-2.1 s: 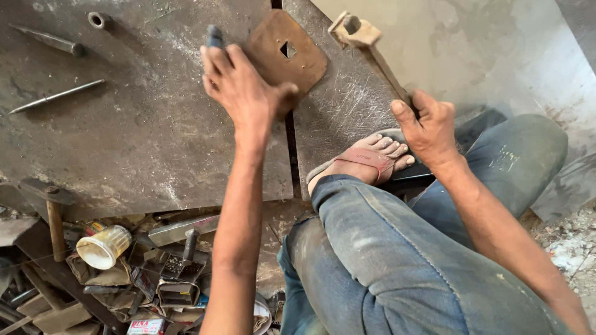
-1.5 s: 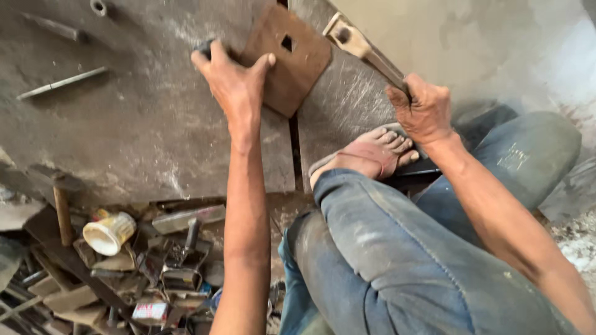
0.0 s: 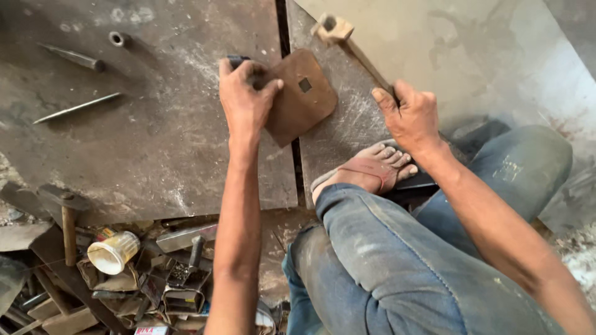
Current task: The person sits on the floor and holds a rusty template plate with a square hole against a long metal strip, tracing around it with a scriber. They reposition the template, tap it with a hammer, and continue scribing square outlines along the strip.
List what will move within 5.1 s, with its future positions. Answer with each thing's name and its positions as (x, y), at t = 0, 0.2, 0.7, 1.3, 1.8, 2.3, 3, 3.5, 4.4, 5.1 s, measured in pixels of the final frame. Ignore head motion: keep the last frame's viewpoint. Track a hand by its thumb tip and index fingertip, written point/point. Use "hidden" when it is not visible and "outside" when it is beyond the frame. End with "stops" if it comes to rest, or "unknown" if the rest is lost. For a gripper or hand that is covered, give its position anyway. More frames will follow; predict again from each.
rusty template plate with square hole: (296, 96) (296, 96) (296, 97) (292, 107) (296, 100) (296, 89) (299, 92) (296, 90) (297, 105) (460, 100)
wooden-handled hammer: (365, 61) (346, 70) (335, 70) (380, 82) (377, 93) (360, 96) (367, 94) (370, 105) (421, 115) (450, 248)
left hand: (279, 80)/(260, 68) (279, 82)/(255, 72) (281, 79)/(252, 69) (293, 69)/(291, 36) (292, 104)/(259, 77) (285, 80)/(258, 67) (284, 80)/(258, 72) (285, 79)/(256, 72) (287, 92)/(262, 70) (402, 148)/(420, 129)
right hand: (372, 92)/(398, 104) (360, 94)/(382, 101) (347, 90)/(370, 97) (390, 108)/(410, 122) (388, 118)/(412, 134) (372, 112)/(391, 115) (384, 116)/(407, 118) (383, 118)/(405, 119) (430, 131)/(451, 131) (455, 266)/(458, 267)

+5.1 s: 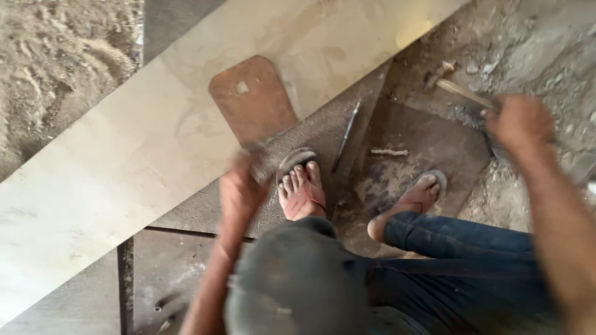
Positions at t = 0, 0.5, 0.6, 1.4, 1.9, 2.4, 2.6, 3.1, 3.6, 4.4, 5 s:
rusty template plate with square hole: (253, 102) (261, 100) (264, 98) (266, 94) (280, 91) stops
wooden-handled hammer: (468, 96) (454, 113) stops
pointed metal scriber: (346, 136) (350, 136) (357, 140) (355, 122) (359, 110) (341, 109) stops
left hand: (278, 171)/(266, 150) (261, 151)/(231, 79) (264, 150)/(230, 80) (264, 147)/(231, 79) (265, 143)/(259, 67) (262, 130)/(234, 72) (267, 126)/(239, 72) (268, 123)/(238, 70) (269, 123)/(239, 70) (268, 125)/(237, 73) (273, 120)/(239, 70)
right hand: (485, 111)/(493, 104) (342, 129)/(360, 116) (352, 129)/(365, 119) (354, 112)/(362, 90) (334, 110)/(341, 104) (324, 111)/(323, 103) (325, 109)/(326, 101) stops

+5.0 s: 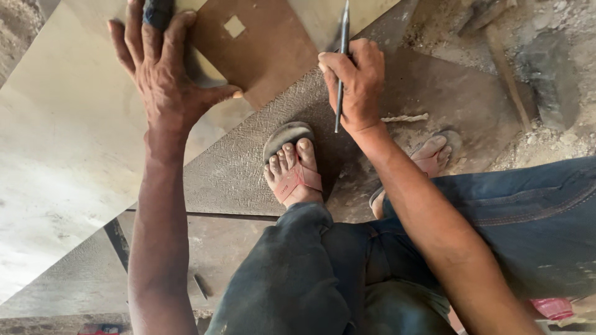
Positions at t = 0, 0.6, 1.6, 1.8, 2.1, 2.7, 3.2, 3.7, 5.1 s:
pointed metal scriber: (343, 65) (343, 66) (342, 68) (342, 68) (344, 63) (345, 63) (372, 50) outside outside
left hand: (247, 90)/(189, 14) (252, 94)/(188, 11) (245, 94)/(189, 15) (241, 95)/(189, 16) (243, 86)/(195, 15) (283, 59)/(226, 7) (283, 49)/outside (272, 36)/outside (276, 28)/outside
right hand: (320, 64)/(323, 59) (320, 64)/(323, 59) (318, 65)/(321, 60) (320, 65)/(322, 60) (322, 64)/(323, 59) (326, 64)/(328, 59) (354, 32)/(339, 21) outside (195, 14)/(192, 10)

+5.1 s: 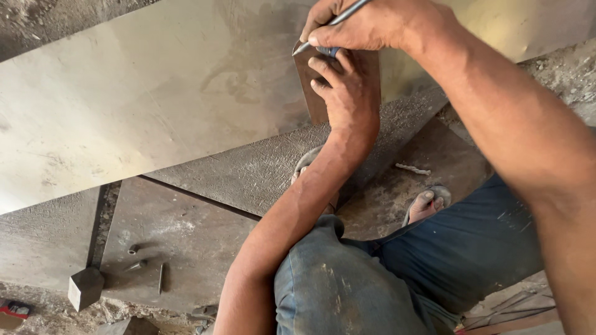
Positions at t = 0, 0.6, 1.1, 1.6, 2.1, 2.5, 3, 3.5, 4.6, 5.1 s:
rusty template plate with square hole: (336, 76) (338, 70) (338, 71) (338, 73) (339, 70) (341, 68) (339, 72) (338, 73) (292, 83) (308, 89)
pointed metal scriber: (340, 18) hidden hidden hidden (303, 78) (296, 94) (286, 78) (549, 17) (461, 115) (387, 128)
left hand: (352, 72)/(341, 44) (351, 70)/(345, 33) (350, 74)/(344, 35) (349, 71)/(344, 33) (361, 95)/(353, 67) (366, 101)/(360, 73) (361, 86)/(355, 53) (351, 74)/(347, 35) (299, 131)/(281, 52) (290, 114)/(268, 55)
right hand: (311, 43)/(305, 38) (340, 8)/(333, 7) unknown

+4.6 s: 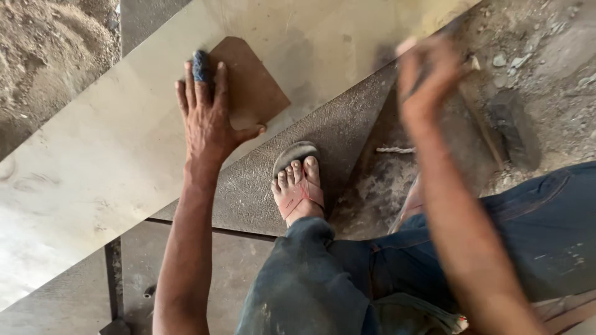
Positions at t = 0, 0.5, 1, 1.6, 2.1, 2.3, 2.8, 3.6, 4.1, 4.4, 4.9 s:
rusty template plate with square hole: (240, 88) (260, 90) (271, 87) stops
pointed metal scriber: (419, 73) (348, 106) (349, 103) (342, 100) stops
left hand: (264, 133)/(219, 61) (251, 119)/(209, 68) (255, 119)/(220, 67) (254, 119)/(219, 76) stops
right hand: (415, 50)/(415, 48) (323, 115)/(331, 101) (323, 112)/(328, 100) (319, 108)/(321, 104) stops

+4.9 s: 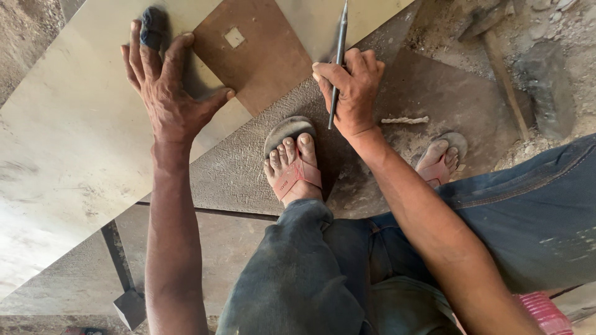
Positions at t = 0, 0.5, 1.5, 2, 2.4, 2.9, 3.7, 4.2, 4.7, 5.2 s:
rusty template plate with square hole: (252, 51) (253, 52) (254, 52) (254, 51) (255, 52) (257, 52) (258, 49) (254, 40) stops
pointed metal scriber: (339, 64) (339, 65) (339, 64) (339, 64) (341, 64) (342, 65) (340, 63) (342, 62) (351, 11) outside
left hand: (239, 92)/(189, 37) (240, 94)/(189, 38) (238, 92)/(190, 37) (237, 92)/(191, 38) (232, 95)/(192, 38) (240, 92)/(193, 35) (231, 88)/(208, 29) (286, 77)/outside (276, 65)/outside (278, 51)/outside
right hand: (314, 74)/(314, 69) (315, 76)/(315, 69) (314, 73)/(317, 70) (314, 74)/(316, 70) (315, 74)/(317, 70) (316, 75)/(318, 71) (319, 74)/(318, 68) (321, 74)/(319, 66) outside outside

